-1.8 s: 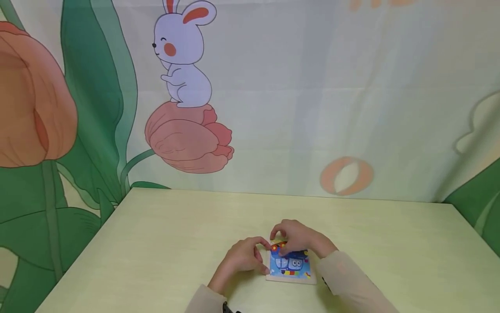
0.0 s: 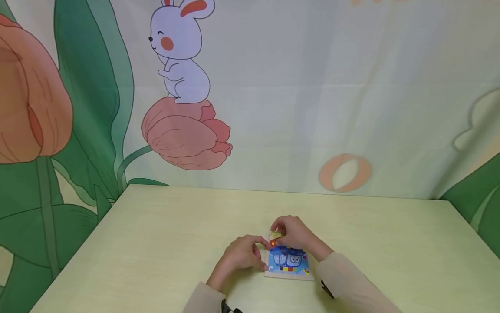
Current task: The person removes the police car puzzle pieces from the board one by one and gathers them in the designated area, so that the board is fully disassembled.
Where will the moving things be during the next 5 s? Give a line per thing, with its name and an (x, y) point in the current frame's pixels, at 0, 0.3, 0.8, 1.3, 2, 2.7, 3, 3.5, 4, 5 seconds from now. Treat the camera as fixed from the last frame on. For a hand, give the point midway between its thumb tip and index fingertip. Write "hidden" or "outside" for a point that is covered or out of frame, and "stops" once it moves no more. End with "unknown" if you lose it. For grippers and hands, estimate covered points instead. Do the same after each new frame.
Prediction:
puzzle corner piece with red headlight: (275, 239) (276, 239) (276, 240) (276, 240) (285, 236) (339, 226) stops
right hand: (272, 231) (273, 232) (274, 232) (276, 229) (282, 227) (330, 219) (330, 216) (328, 218) (328, 218) (291, 229)

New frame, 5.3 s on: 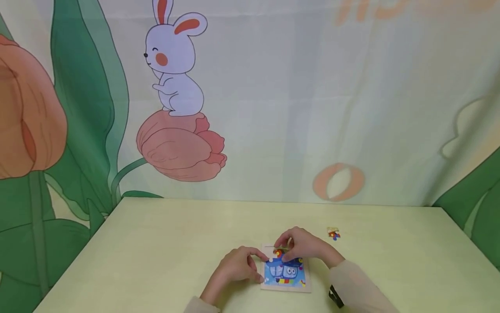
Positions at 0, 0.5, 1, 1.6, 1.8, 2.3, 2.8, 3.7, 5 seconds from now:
puzzle edge piece with red and blue bumper: (281, 253) (282, 252) (281, 252) (281, 253) (281, 253) (281, 253) (283, 250) (310, 239) (350, 234)
right hand: (277, 246) (276, 249) (275, 247) (277, 247) (275, 247) (275, 249) (276, 245) (302, 233) (341, 230)

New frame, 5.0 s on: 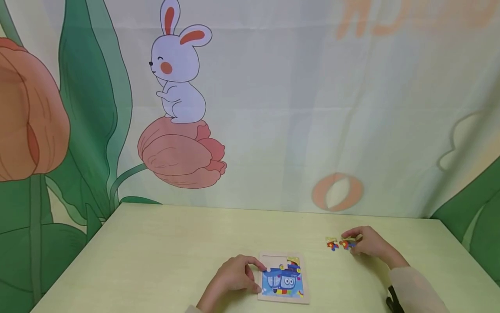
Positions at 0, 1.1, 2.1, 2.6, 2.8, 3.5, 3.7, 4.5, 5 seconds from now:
yellow and blue puzzle corner piece: (293, 263) (293, 263) (293, 263) (293, 263) (294, 265) (294, 264) (295, 262) (297, 259) (332, 247)
right hand: (340, 239) (339, 239) (300, 246) (287, 255) (287, 258) (289, 259) (289, 258) (292, 252) (323, 240)

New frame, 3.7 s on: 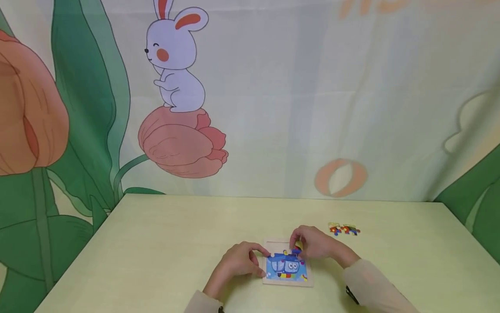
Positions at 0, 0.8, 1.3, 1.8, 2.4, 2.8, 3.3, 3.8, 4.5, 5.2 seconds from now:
yellow and blue puzzle corner piece: (298, 249) (300, 246) (335, 234) (364, 230) stops
right hand: (292, 245) (295, 238) (325, 227) (353, 223) (355, 226) (354, 226) (354, 226) (353, 228) (340, 223) (279, 243)

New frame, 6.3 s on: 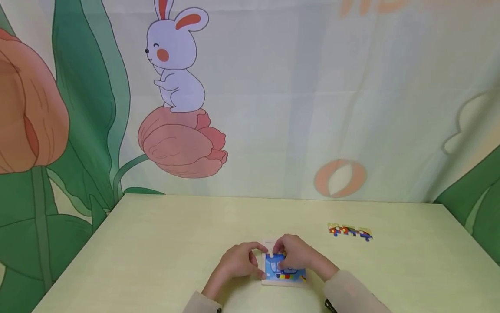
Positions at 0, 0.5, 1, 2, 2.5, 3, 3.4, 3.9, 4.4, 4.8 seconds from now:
light blue puzzle edge piece: (272, 261) (271, 260) (272, 260) (272, 260) (293, 249) (333, 240) stops
right hand: (273, 252) (273, 251) (271, 255) (270, 253) (289, 243) (326, 235) (332, 236) stops

